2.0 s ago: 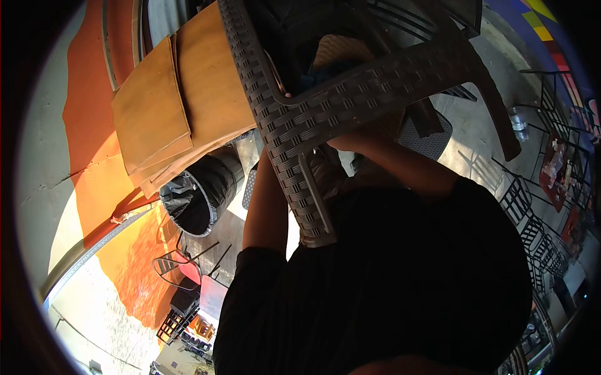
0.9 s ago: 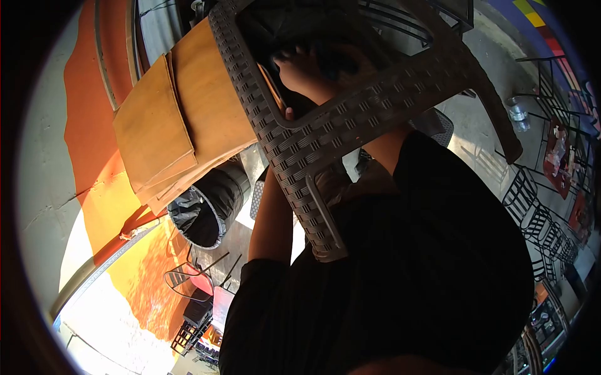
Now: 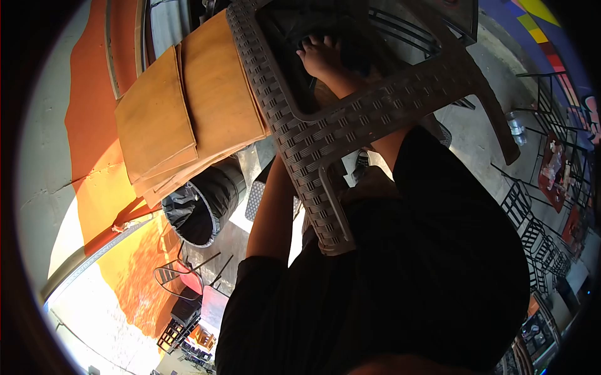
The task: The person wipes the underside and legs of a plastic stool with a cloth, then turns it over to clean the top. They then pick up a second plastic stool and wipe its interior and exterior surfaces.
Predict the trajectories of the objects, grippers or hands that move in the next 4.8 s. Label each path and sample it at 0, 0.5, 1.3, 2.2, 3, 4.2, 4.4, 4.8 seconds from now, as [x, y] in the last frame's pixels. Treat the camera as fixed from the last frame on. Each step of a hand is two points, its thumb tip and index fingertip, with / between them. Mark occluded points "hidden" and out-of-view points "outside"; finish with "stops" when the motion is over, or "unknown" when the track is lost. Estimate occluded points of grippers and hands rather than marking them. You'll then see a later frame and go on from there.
dark brown woven-pattern plastic stool: [349, 84] [349, 81] [358, 74] [350, 86] [361, 78] [386, 98] [375, 99] [412, 118]
dark blue cloth: [343, 49] [338, 53] [364, 42] [336, 73] [404, 131] [471, 151] [458, 152] [465, 180]
left hand: [286, 106]/[298, 99] [288, 109]/[300, 103] [287, 111]/[300, 103] [277, 113]/[292, 104] [282, 110]/[298, 99] [287, 179]/[285, 163] [277, 191]/[272, 172] [318, 199]/[298, 177]
right hand: [298, 53]/[303, 44] [295, 64]/[293, 56] [330, 44]/[333, 39] [332, 153]/[326, 147] [450, 115]/[439, 105] [499, 120]/[498, 106] [469, 124]/[468, 116] [473, 149]/[477, 139]

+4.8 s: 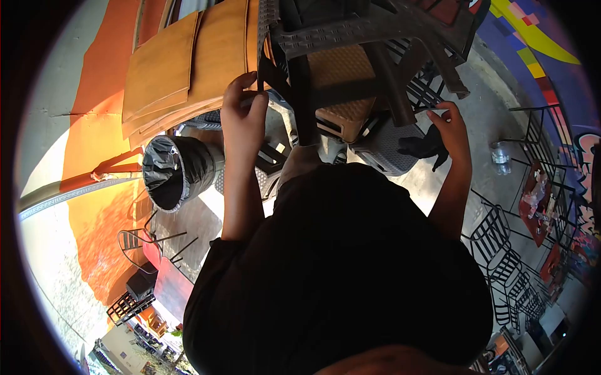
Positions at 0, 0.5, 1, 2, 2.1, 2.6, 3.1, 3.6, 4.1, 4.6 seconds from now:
dark brown woven-pattern plastic stool: [347, 42] [349, 50] [350, 53] [344, 53] [344, 55] [332, 55] [329, 58] [339, 51] [341, 55] [351, 64]
dark blue cloth: [424, 145] [340, 104] [332, 107] [288, 99] [288, 101] [316, 38] [297, 51] [321, 40] [317, 45] [328, 101]
left hand: [263, 95]/[253, 79] [275, 103]/[265, 76] [286, 110]/[277, 85] [289, 101]/[286, 86] [288, 100]/[287, 84] [280, 102]/[279, 87] [284, 103]/[286, 96] [287, 103]/[282, 86] [288, 100]/[286, 84] [286, 94]/[285, 84]
right hand: [430, 111]/[436, 107] [348, 90]/[347, 78] [336, 108]/[346, 96] [298, 107]/[297, 95] [293, 102]/[290, 91] [295, 42]/[288, 31] [278, 41]/[281, 31] [319, 32]/[319, 23] [298, 77]/[293, 69] [329, 140]/[320, 135]

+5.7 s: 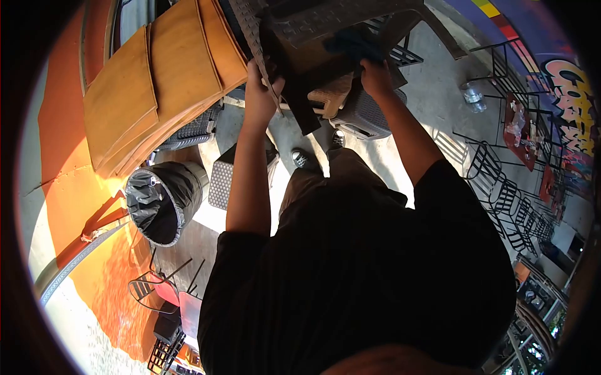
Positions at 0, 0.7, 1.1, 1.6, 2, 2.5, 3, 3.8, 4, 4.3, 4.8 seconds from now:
dark brown woven-pattern plastic stool: [329, 33] [332, 20] [319, 21] [327, 2] [310, 5] [327, 16] [330, 2] [326, 7] [318, 11] stops
dark blue cloth: [355, 45] [347, 44] [348, 45] [320, 44] [303, 49] [329, 64] [316, 100] [310, 78] [301, 62] [311, 63] [301, 59]
left hand: [282, 78]/[267, 58] [283, 76]/[271, 64] [292, 105]/[304, 100] [274, 86]/[274, 86] [259, 76]/[246, 76] [276, 70]/[249, 64] [312, 55]/[265, 43] [293, 56]/[286, 46] [268, 61]/[265, 53] [253, 63]/[248, 50] [296, 80]/[282, 68]
right hand: [362, 72]/[358, 64] [357, 75]/[352, 67] [360, 75]/[354, 69] [339, 70]/[331, 63] [320, 74]/[312, 66] [346, 97]/[339, 92] [322, 103]/[311, 96] [323, 93]/[313, 84] [335, 89]/[327, 82] [376, 66]/[384, 65] [375, 17]/[372, 14]

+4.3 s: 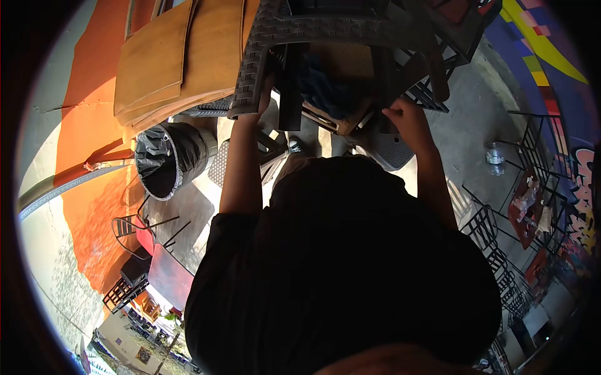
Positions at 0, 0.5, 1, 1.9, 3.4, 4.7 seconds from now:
dark brown woven-pattern plastic stool: [338, 37] [339, 38] [339, 46] [331, 71] [333, 51] [331, 50]
dark blue cloth: [325, 89] [317, 82] [323, 83] [300, 122] hidden [327, 89]
left hand: [270, 74]/[270, 60] [303, 102]/[294, 87] [312, 91]/[317, 81] [297, 151]/[299, 135] [303, 83]/[305, 72] [323, 108]/[326, 97]
right hand: [385, 111]/[394, 111] [399, 61]/[399, 56] [404, 65]/[402, 62] [401, 73]/[399, 68] [334, 96]/[330, 83] [342, 95]/[341, 76]

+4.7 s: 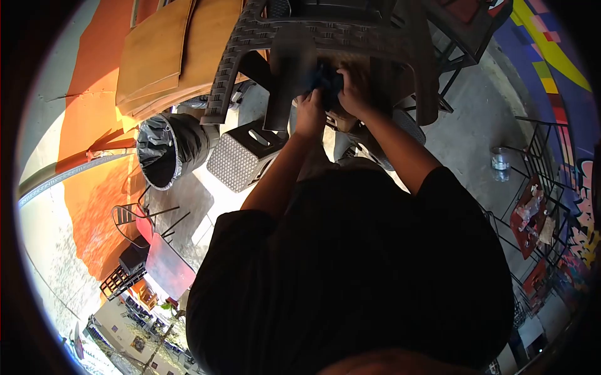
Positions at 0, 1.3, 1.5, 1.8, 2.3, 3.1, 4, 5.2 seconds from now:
dark brown woven-pattern plastic stool: [329, 42] [343, 51] [344, 60] [345, 62] [333, 42] [326, 36] [340, 49] [354, 47]
dark blue cloth: [325, 82] [334, 17] [339, 12] [359, 14] [352, 39] [338, 91] [307, 97] [304, 80]
left hand: [318, 102]/[323, 91] [323, 18]/[320, 12] [337, 16]/[334, 9] [372, 20]/[375, 15] [382, 41]/[381, 29] [334, 107]/[343, 102] [303, 115]/[307, 109] [307, 91]/[311, 78]
right hand: [340, 89]/[339, 69] [380, 121]/[390, 113] [381, 120]/[389, 116] [380, 122]/[390, 114] [373, 121]/[381, 111] [426, 100]/[444, 76] [442, 155]/[462, 107] [380, 130]/[388, 114]

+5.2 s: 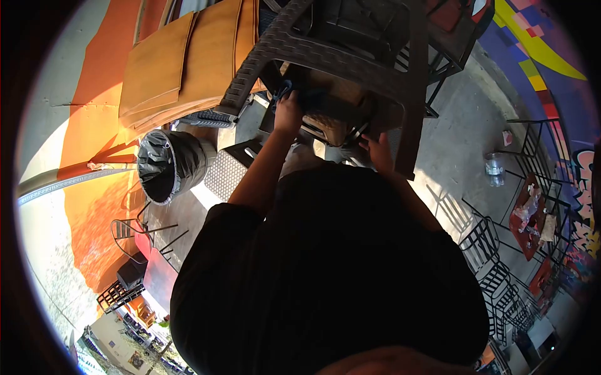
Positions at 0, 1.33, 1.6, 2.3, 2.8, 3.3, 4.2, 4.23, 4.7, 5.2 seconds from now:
dark brown woven-pattern plastic stool: [338, 61] [324, 59] [334, 55] [335, 83] [339, 102] [338, 98] [344, 96] [345, 95] [349, 89] [340, 70]
dark blue cloth: [293, 94] [322, 97] [322, 97] [335, 71] [343, 54] [341, 53] [330, 48] [334, 53] [352, 76] [350, 112]
left hand: [295, 104]/[299, 92] [275, 114]/[264, 106] [276, 119]/[274, 111] [280, 135]/[277, 125] [279, 141]/[276, 126] [280, 139]/[277, 126] [282, 142]/[276, 132] [282, 142]/[277, 131] [284, 141]/[281, 131] [279, 140]/[279, 128]
right hand: [367, 139]/[375, 124] [379, 132]/[383, 119] [381, 127]/[394, 120] [361, 79]/[370, 74] [312, 46]/[314, 38] [319, 43]/[322, 35] [318, 54]/[317, 47] [327, 54]/[328, 46] [352, 78]/[363, 68] [371, 121]/[372, 113]

